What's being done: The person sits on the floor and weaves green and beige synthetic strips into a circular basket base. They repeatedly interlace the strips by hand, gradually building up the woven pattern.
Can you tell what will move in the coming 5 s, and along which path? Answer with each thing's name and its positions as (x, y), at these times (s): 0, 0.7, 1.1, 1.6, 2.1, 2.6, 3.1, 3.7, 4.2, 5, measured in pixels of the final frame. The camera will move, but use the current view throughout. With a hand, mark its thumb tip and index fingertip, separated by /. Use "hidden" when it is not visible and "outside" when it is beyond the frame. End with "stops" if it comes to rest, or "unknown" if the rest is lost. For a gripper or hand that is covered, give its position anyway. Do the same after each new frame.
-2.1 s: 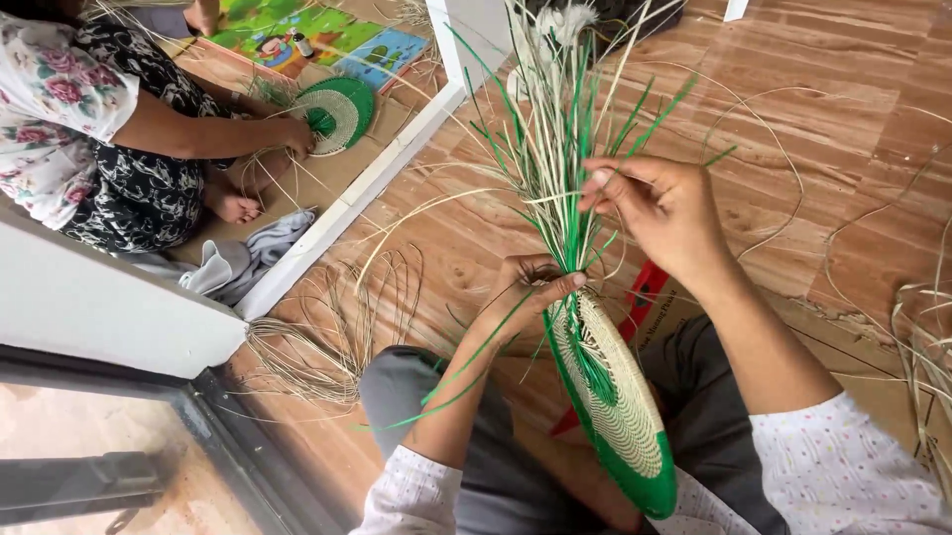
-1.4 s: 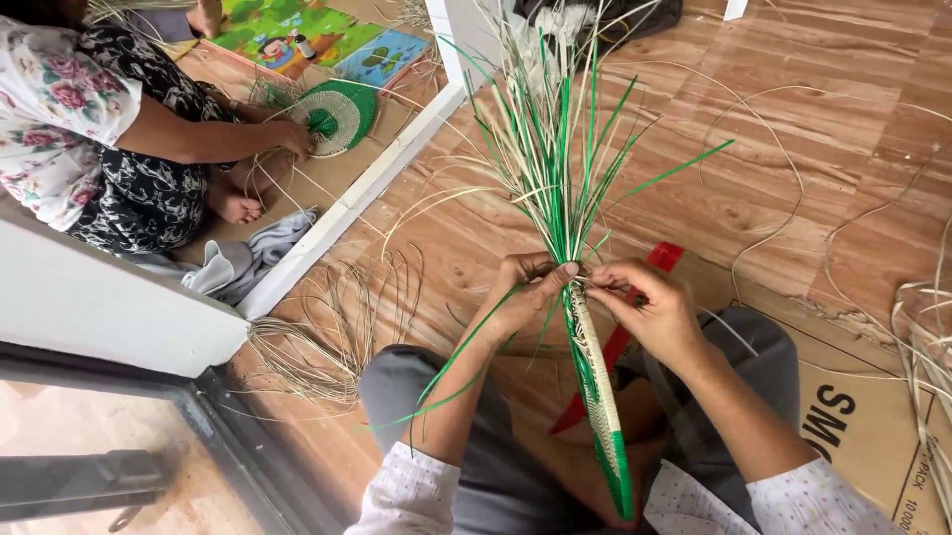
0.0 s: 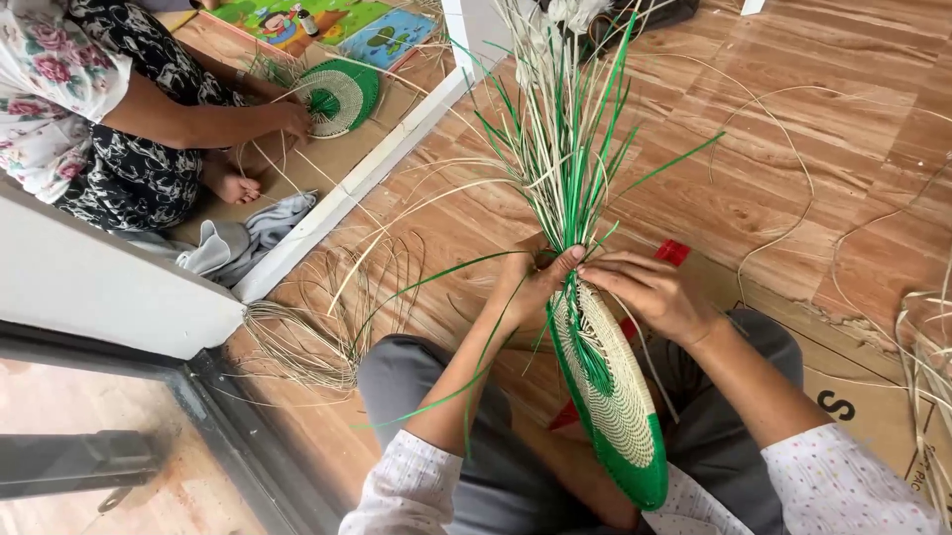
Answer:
left hand: (579, 245)/(568, 255) (588, 273)/(583, 260) (585, 268)/(569, 265) (591, 271)/(583, 262) (590, 270)/(580, 270) (588, 253)/(593, 263) (580, 261)/(583, 265) (581, 264)/(591, 257) (585, 274)/(584, 267) (589, 259)/(593, 265)
right hand: (592, 282)/(577, 275) (594, 271)/(593, 268) (604, 284)/(597, 275) (600, 256)/(601, 249) (595, 256)/(602, 248) (590, 258)/(591, 243) (594, 263)/(592, 251) (603, 265)/(594, 260) (600, 267)/(585, 258) (610, 262)/(608, 254)

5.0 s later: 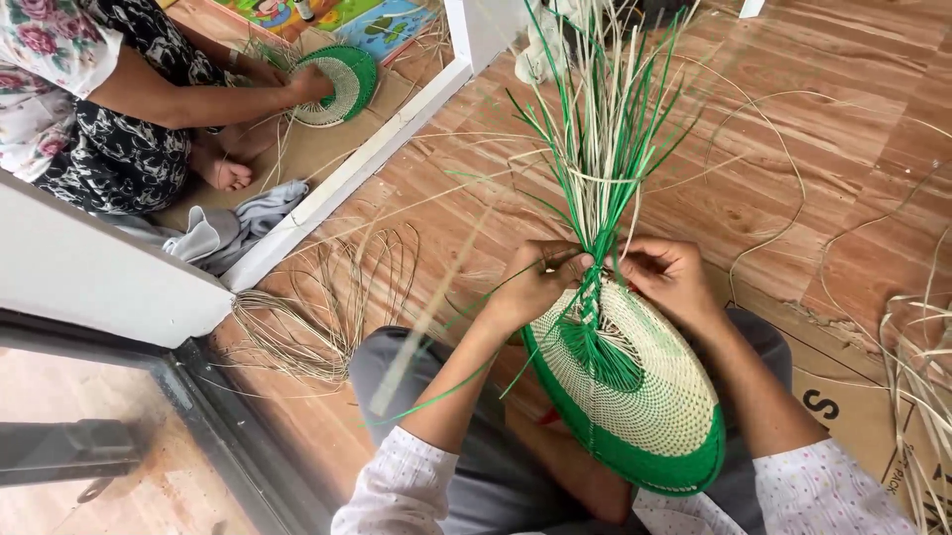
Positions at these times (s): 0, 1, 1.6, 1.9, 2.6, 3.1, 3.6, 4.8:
green and beige woven disc with loose strips: (607, 354) (589, 362) (608, 366) (609, 364) (613, 369) (616, 369) (619, 367) (624, 363)
left hand: (591, 259)/(594, 265) (595, 289)/(590, 284) (592, 293)/(588, 283) (595, 285)/(597, 280) (600, 286)/(611, 273) (616, 278)/(603, 292) (623, 282)/(632, 275) (630, 280)/(612, 263)
right hand: (612, 263)/(610, 254) (607, 273)/(598, 265) (612, 279)/(602, 274) (621, 294)/(606, 283) (620, 278)/(611, 274) (625, 279)/(624, 268) (638, 280)/(641, 273) (639, 280)/(635, 266)

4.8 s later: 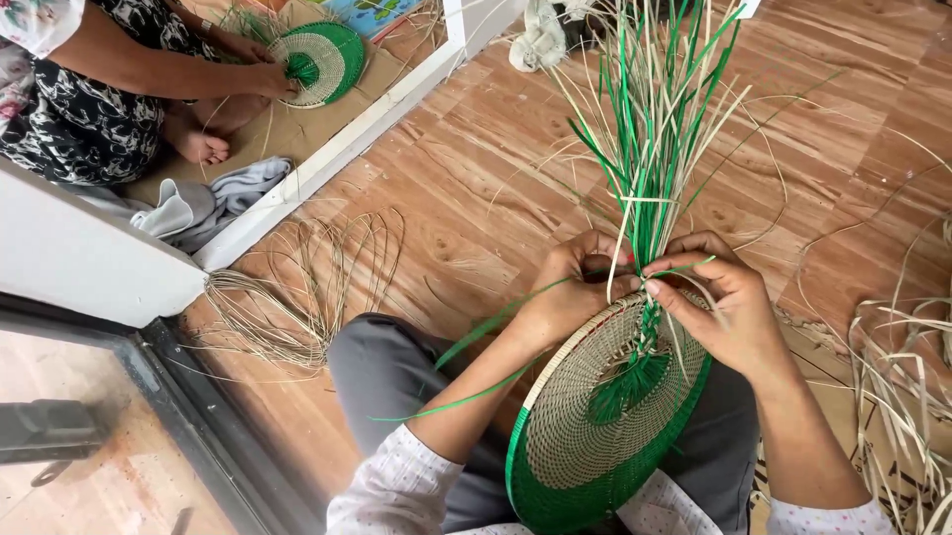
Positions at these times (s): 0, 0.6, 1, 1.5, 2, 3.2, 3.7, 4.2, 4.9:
green and beige woven disc with loose strips: (632, 372) (638, 374) (638, 376) (643, 382) (643, 376) (622, 392) (618, 391) (613, 389) (609, 393)
left hand: (641, 285)/(624, 267) (660, 285)/(653, 279) (654, 278)/(658, 278) (668, 284)/(671, 274) (669, 278)/(674, 276) (648, 283)/(643, 282) (637, 302)/(631, 289) (627, 291)/(621, 285) (650, 277)/(638, 250)
right hand: (652, 286)/(648, 271) (668, 280)/(671, 272) (677, 277)/(673, 275) (675, 284)/(681, 272) (670, 278)/(688, 263) (660, 308)/(655, 302) (648, 313)/(648, 293) (633, 306)/(637, 290) (624, 295)/(639, 286)

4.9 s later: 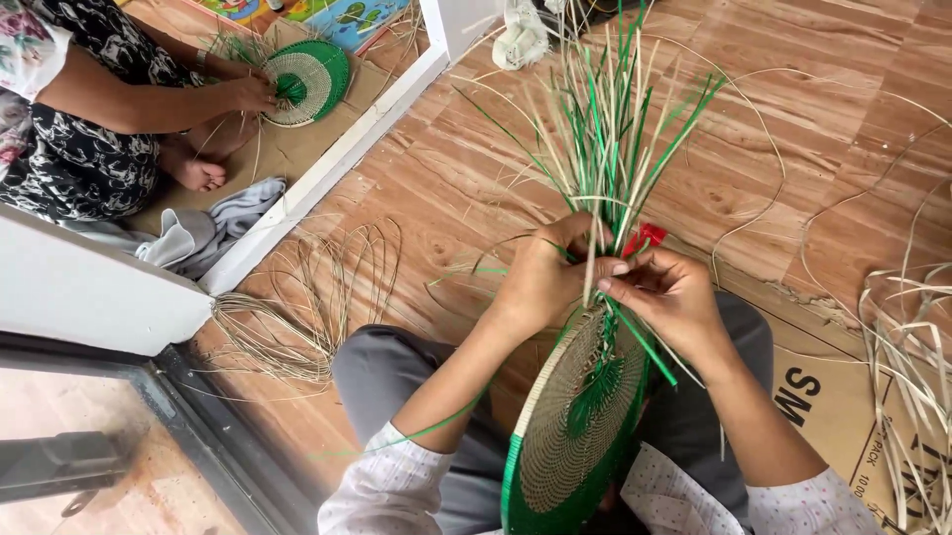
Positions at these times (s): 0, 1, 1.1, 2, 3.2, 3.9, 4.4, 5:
green and beige woven disc with loose strips: (592, 386) (649, 364) (635, 373) (611, 381) (606, 369) (599, 363) stops
left hand: (621, 267)/(609, 242) (580, 304)/(591, 280) (609, 296)/(610, 277) (613, 292)/(611, 316) (617, 335)/(612, 310) (603, 298)/(569, 313) (606, 300)/(588, 318) (601, 293)/(585, 318)
right hand: (602, 287)/(617, 277) (669, 260)/(660, 237) (657, 264)/(651, 240) (622, 290)/(645, 277) (601, 114)/(610, 159) (666, 250)/(675, 237) (621, 292)/(613, 285) (621, 313)/(609, 294)

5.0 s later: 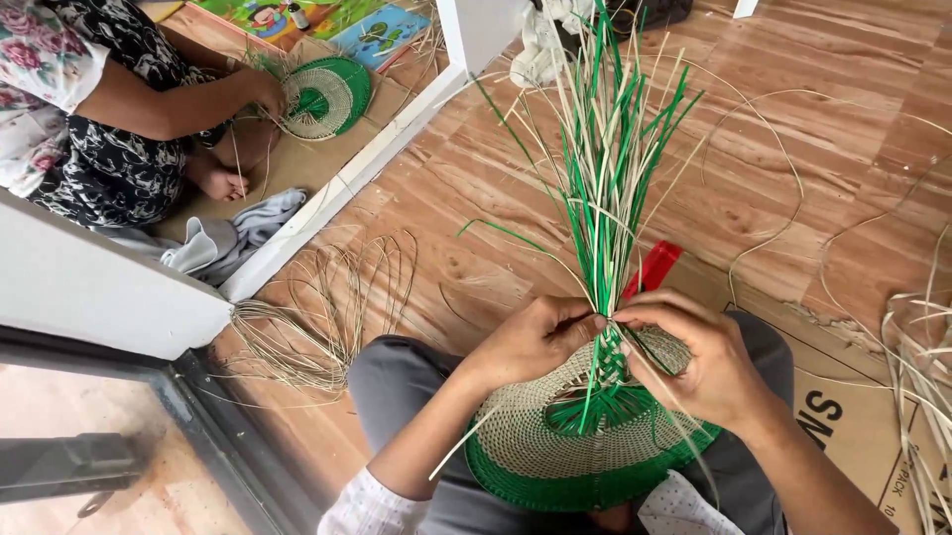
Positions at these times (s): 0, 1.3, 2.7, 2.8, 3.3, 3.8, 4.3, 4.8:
right hand: (624, 342)/(612, 323) (619, 324)/(608, 316) (622, 327)/(617, 316) (625, 324)/(621, 316) (628, 319)/(624, 310) (628, 315)/(621, 301) stops

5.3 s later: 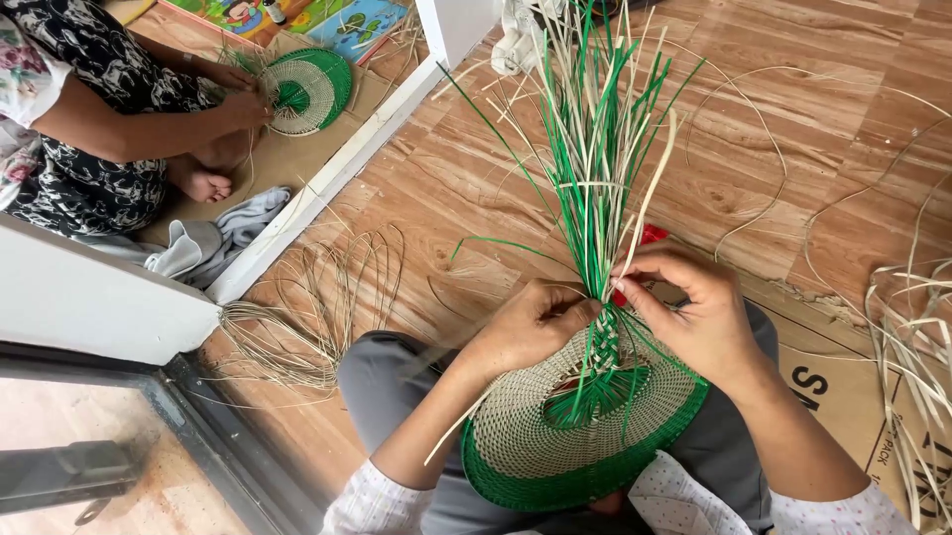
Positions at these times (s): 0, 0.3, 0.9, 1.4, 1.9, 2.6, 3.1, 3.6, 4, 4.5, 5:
left hand: (591, 308)/(581, 334) (591, 308)/(574, 331) (581, 311)/(571, 326) (582, 311)/(571, 327) (583, 298)/(565, 327) (589, 293)/(568, 328) (589, 293)/(566, 327) (592, 296)/(564, 323) (589, 292)/(560, 317) (588, 300)/(561, 326) (583, 310)/(581, 321)
right hand: (621, 279)/(615, 271) (618, 277)/(603, 271) (607, 309)/(607, 296) (606, 304)/(610, 293) (607, 316)/(608, 300) (596, 312)/(611, 274) (604, 296)/(608, 283) (609, 298)/(607, 287) (606, 320)/(605, 308) (603, 290)/(596, 278) (610, 315)/(606, 312)

